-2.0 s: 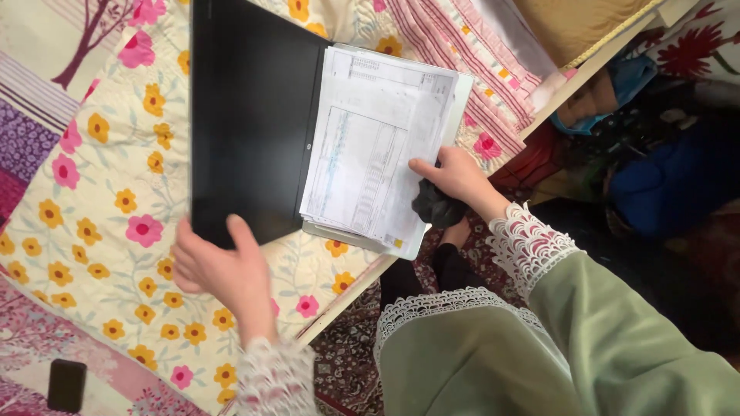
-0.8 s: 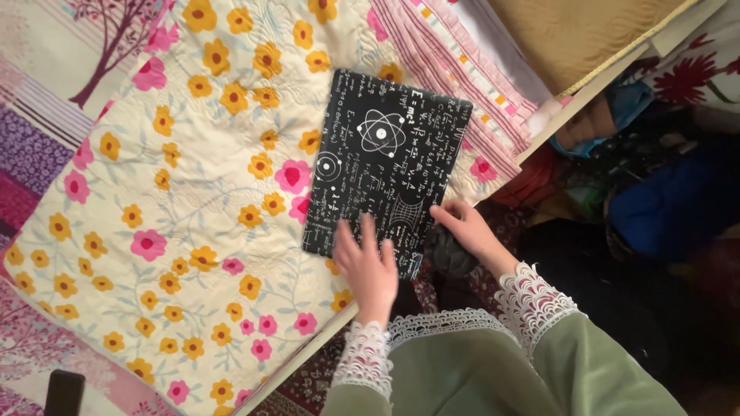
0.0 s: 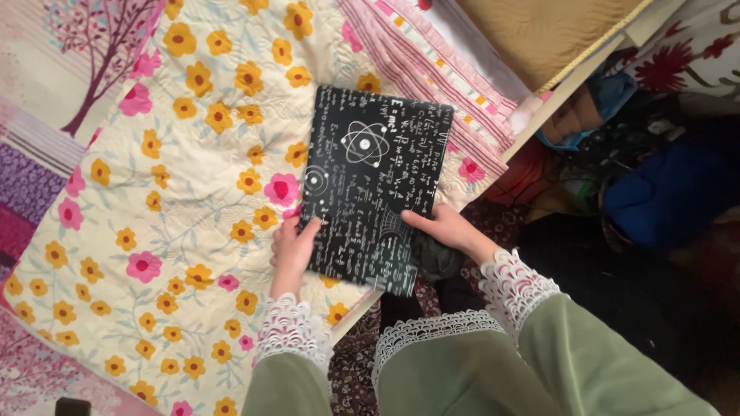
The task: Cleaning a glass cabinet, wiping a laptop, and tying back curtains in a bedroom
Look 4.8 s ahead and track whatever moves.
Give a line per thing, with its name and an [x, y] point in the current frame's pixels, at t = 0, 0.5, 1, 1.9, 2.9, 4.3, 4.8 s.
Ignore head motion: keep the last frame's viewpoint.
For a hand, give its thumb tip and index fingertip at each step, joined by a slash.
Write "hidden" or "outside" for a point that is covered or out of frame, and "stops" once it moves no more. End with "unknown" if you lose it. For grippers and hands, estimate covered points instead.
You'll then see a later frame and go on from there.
laptop with black equation-print lid: [375, 187] [398, 261] [691, 370] outside outside hidden outside
black cleaning cloth: [437, 254] [474, 332] outside outside outside outside outside
left hand: [323, 217]/[302, 218] [312, 266]/[313, 284] [483, 234]/[441, 235] [714, 243]/[613, 252] outside unknown
right hand: [396, 216]/[406, 222] [437, 276]/[458, 290] outside/[617, 397] outside outside outside outside

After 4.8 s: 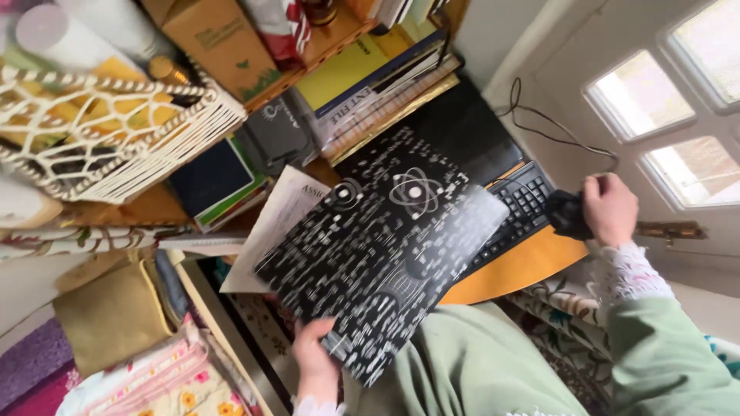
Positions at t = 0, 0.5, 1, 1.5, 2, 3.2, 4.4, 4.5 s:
laptop with black equation-print lid: [382, 254] [419, 182] [430, 156] [433, 155] [433, 166] stops
black cleaning cloth: [567, 215] [576, 209] [570, 207] [562, 207] [470, 241] [309, 292] [395, 164] [401, 162]
thin black cable: [555, 133] [564, 131] [558, 133] [549, 131] [591, 146] [578, 138] stops
left hand: [333, 325]/[317, 297] [377, 255]/[380, 236] [379, 195]/[373, 200] [377, 180]/[358, 196] [350, 246]/[355, 240] [303, 305]/[296, 282] [319, 302]/[332, 299] [319, 305]/[331, 300]
right hand: [588, 180]/[585, 185] [598, 178]/[594, 188] [590, 176]/[587, 184] [581, 175]/[581, 178] [470, 216]/[478, 192] [310, 270]/[305, 265] [390, 163]/[386, 149] [394, 147]/[389, 134]

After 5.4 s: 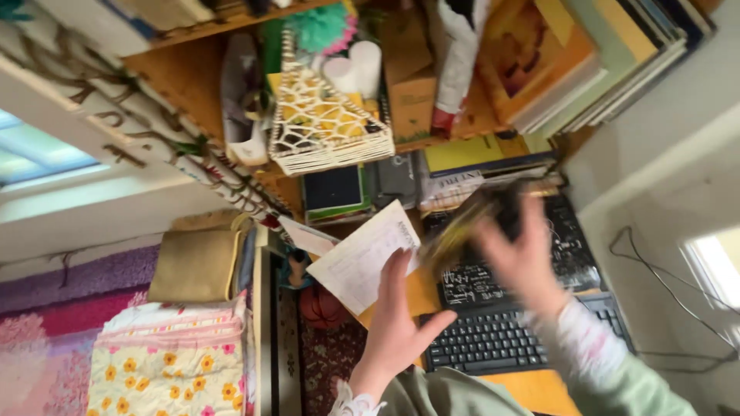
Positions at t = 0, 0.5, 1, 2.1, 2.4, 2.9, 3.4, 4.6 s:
black cleaning cloth: [504, 210] [435, 267] [414, 288] [446, 300] [439, 273] [472, 332] [453, 291] [478, 166]
black and gold drink can: [460, 229] [428, 294] [400, 312] [368, 293] [422, 307] [419, 291] [436, 248] [482, 64]
left hand: [446, 308]/[414, 259] [441, 312]/[410, 291] [420, 324]/[393, 303] [389, 297]/[368, 271] [458, 317]/[411, 276] [436, 299]/[427, 262] [427, 279]/[427, 250] [406, 286]/[402, 268]
right hand: [477, 217]/[500, 184] [432, 253]/[431, 256] [407, 275]/[382, 263] [446, 308]/[444, 278] [444, 293]/[419, 301] [450, 296]/[453, 315] [430, 309]/[446, 260] [482, 146]/[482, 136]

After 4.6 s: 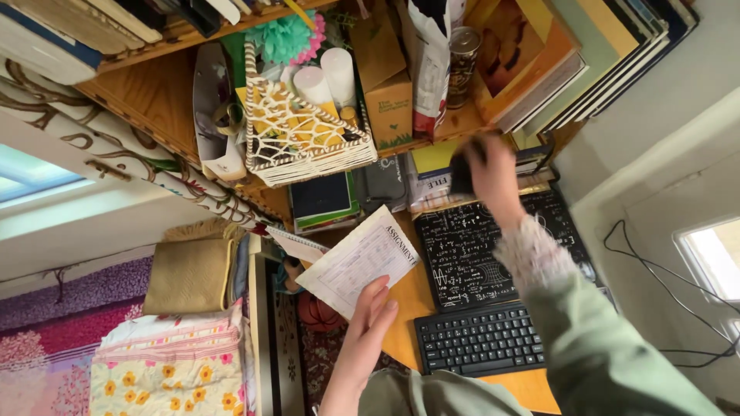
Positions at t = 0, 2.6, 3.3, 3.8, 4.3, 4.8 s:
black cleaning cloth: [465, 169] hidden outside outside outside outside
right hand: [468, 148]/[467, 137] outside outside outside outside outside

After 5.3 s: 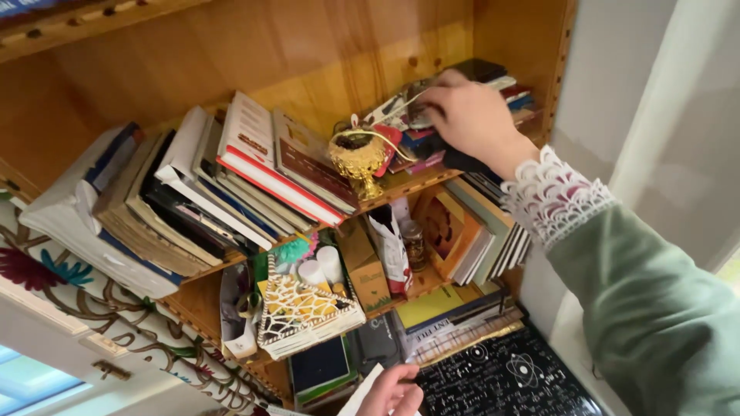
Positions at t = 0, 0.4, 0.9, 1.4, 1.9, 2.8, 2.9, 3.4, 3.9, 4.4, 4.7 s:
black cleaning cloth: [465, 157] [452, 174] [458, 102] [489, 379] outside outside stops
cream tie-back string: [399, 110] [412, 97] [408, 74] [440, 273] [449, 391] hidden hidden hidden hidden hidden hidden
left hand: [419, 384]/[417, 366] [393, 391]/[397, 374] [396, 400]/[397, 388] [412, 411]/[412, 392] outside outside outside outside outside outside outside
right hand: [425, 108]/[419, 100] [389, 167]/[407, 157] [443, 56]/[437, 66] [468, 338]/[462, 335] outside unknown

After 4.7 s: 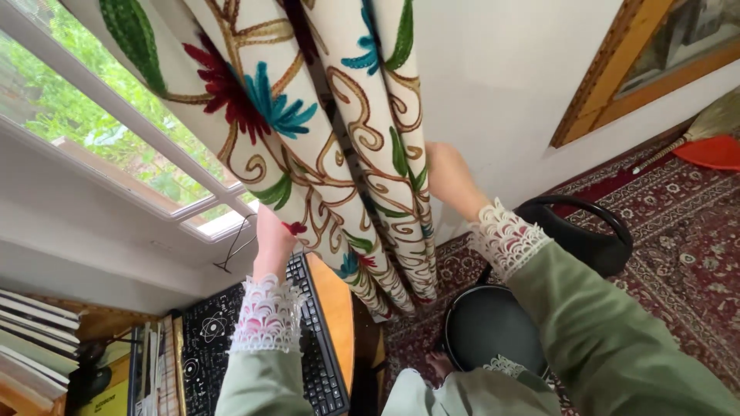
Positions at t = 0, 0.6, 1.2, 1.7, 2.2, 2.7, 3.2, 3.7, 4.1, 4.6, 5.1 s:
cream tie-back string: hidden [414, 230] [391, 208] [374, 193] [368, 171] [375, 187] [388, 197] [395, 209] [391, 211] [387, 223] [376, 214]
floral embroidered curtain: [330, 144] [336, 160] [360, 171] [351, 142] [353, 111] [356, 98] [354, 114] [357, 122] [355, 123] [338, 127] [338, 131]
left hand: [286, 185]/[301, 195] [332, 234]/[337, 224] [386, 275]/[372, 244] [334, 197]/[329, 199] [362, 171]/[362, 188] [379, 196]/[388, 205] [390, 197]/[405, 216] [402, 213]/[416, 214] [399, 209]/[410, 217] [381, 210]/[389, 220] [374, 216]/[372, 220]
right hand: [409, 162]/[413, 163] [421, 202]/[413, 218] [441, 218]/[432, 239] [435, 183]/[425, 196] [385, 153]/[382, 151] [415, 176]/[415, 181] [407, 205]/[406, 206] [403, 237]/[409, 240] [403, 235]/[396, 243] [406, 233]/[398, 232] [397, 215]/[394, 208]

